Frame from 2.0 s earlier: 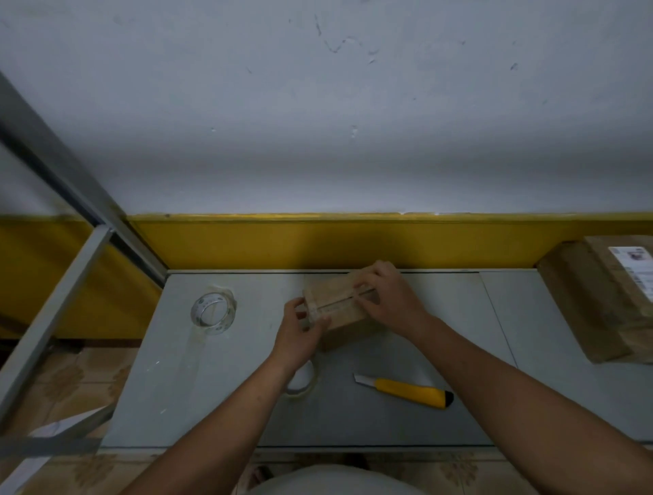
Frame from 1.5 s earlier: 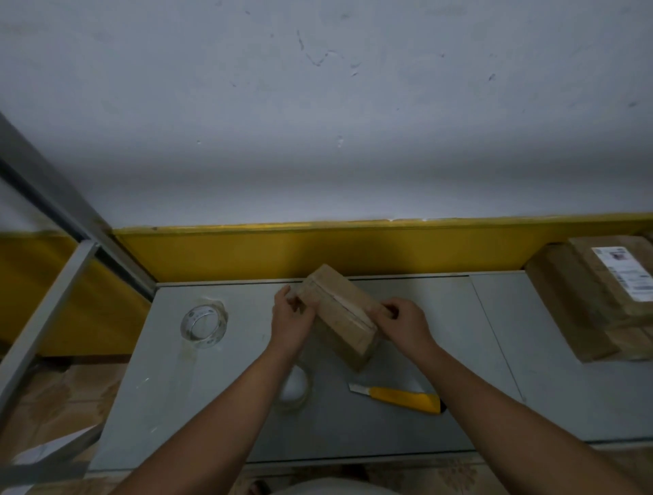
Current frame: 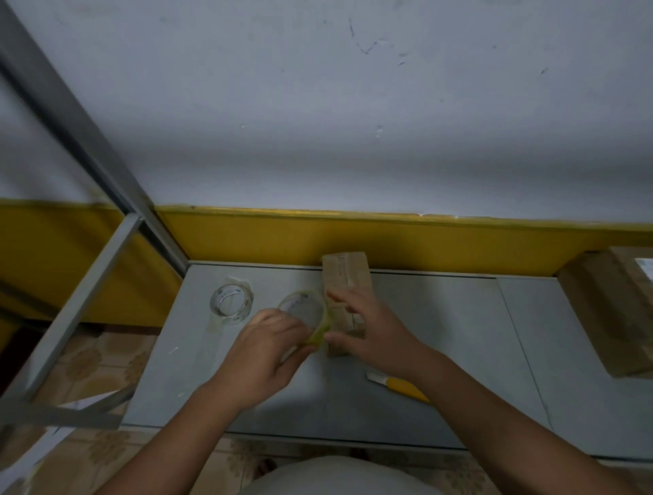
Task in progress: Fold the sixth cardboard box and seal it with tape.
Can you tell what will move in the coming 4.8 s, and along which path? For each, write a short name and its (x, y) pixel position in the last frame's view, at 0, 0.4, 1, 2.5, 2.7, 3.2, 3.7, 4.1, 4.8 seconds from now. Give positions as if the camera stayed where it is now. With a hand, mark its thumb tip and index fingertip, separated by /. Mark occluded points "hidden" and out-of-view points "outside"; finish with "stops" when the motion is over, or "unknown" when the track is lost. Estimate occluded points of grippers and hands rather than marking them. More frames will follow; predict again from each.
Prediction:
yellowish tape roll: (304, 318) (333, 303) (313, 335) (313, 336) (311, 335) (340, 345) (344, 353) (344, 355) (340, 362)
yellow utility knife: (403, 387) (403, 387) (403, 387) (403, 387) (403, 387) (403, 387) (409, 384) (402, 305) (385, 296)
left hand: (314, 345)/(313, 342) (346, 323)/(345, 324) (325, 322)/(300, 348) (322, 326)/(302, 342) (319, 327)/(304, 340) (351, 331)/(336, 348) (356, 338)/(352, 324) (357, 336)/(356, 325) (357, 332)/(360, 330)
right hand: (325, 334)/(328, 293) (362, 302)/(359, 298) (374, 307)/(370, 315) (383, 323)/(381, 331) (377, 322)/(389, 322) (399, 300)/(384, 297) (411, 396)/(414, 381) (387, 315)/(399, 301) (371, 307)/(376, 294)

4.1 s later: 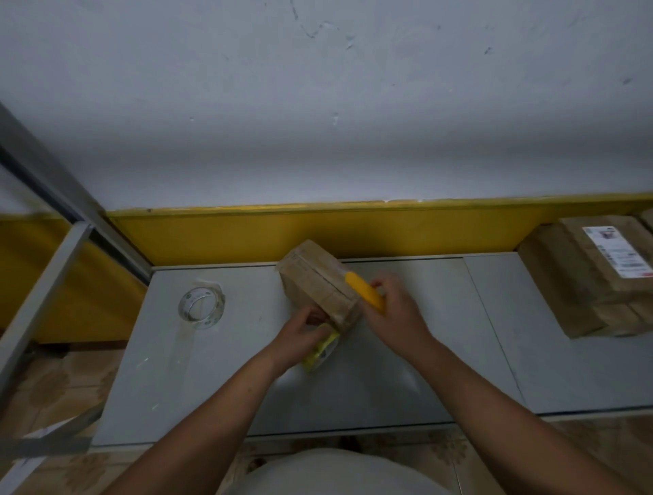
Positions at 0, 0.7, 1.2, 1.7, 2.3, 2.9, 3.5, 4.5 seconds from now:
small cardboard box: (320, 285) (327, 282) (341, 283) (352, 284) (351, 286) (328, 288) stops
yellowish tape roll: (320, 347) (316, 355) (320, 355) (317, 356) (315, 334) (321, 360) (314, 358) (298, 374)
yellow utility knife: (366, 292) (350, 285) (371, 349) (353, 355) (355, 344) (388, 287) (370, 341) (374, 368)
left hand: (331, 327)/(329, 317) (331, 323)/(333, 321) (337, 322)/(334, 302) (334, 332)/(334, 297) (329, 327)/(330, 282) (344, 329)/(333, 292) (341, 332)/(333, 291) (323, 343)/(333, 293)
right hand: (359, 304)/(369, 288) (342, 297)/(347, 283) (372, 350)/(376, 374) (355, 351)/(363, 383) (357, 346)/(366, 369) (366, 295)/(377, 285) (369, 331)/(366, 353) (376, 372)/(387, 379)

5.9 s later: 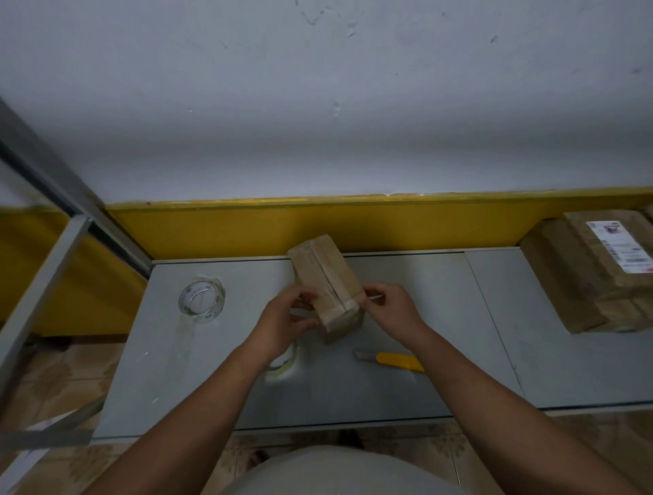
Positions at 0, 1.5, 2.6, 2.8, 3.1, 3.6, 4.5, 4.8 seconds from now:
small cardboard box: (326, 285) (315, 292) (314, 291) (307, 291) (293, 282) (321, 263) (615, 349) outside
left hand: (316, 325)/(316, 299) (303, 325)/(295, 331) (313, 335)/(287, 342) (316, 298)/(274, 269) (316, 287)/(266, 274) (298, 277)/(290, 258) (607, 337)/(599, 303) outside
right hand: (359, 298)/(355, 291) (333, 332)/(340, 325) (338, 325)/(348, 327) (333, 319)/(337, 311) (319, 312)/(308, 299) (354, 264)/(351, 251) outside outside

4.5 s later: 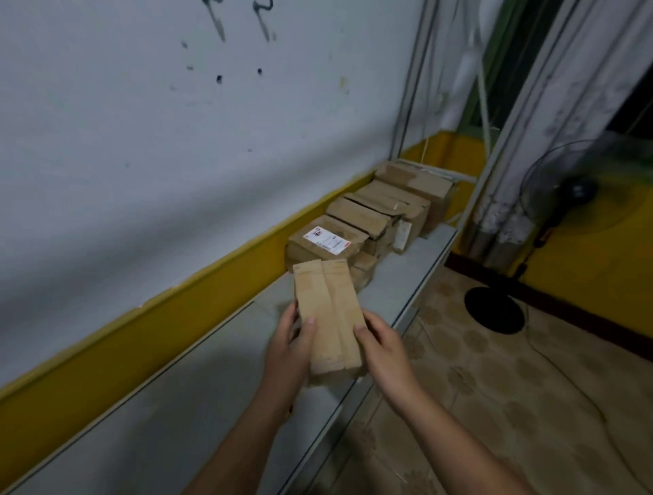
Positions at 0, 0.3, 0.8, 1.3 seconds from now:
small cardboard box: (329, 318) (382, 275) (330, 267) (302, 279)
left hand: (314, 318)/(309, 297) (371, 269)/(354, 256) (318, 265)/(301, 257) (293, 282)/(286, 275)
right hand: (357, 324)/(347, 307) (403, 275)/(392, 269) (347, 260)/(336, 256) (307, 292)/(314, 266)

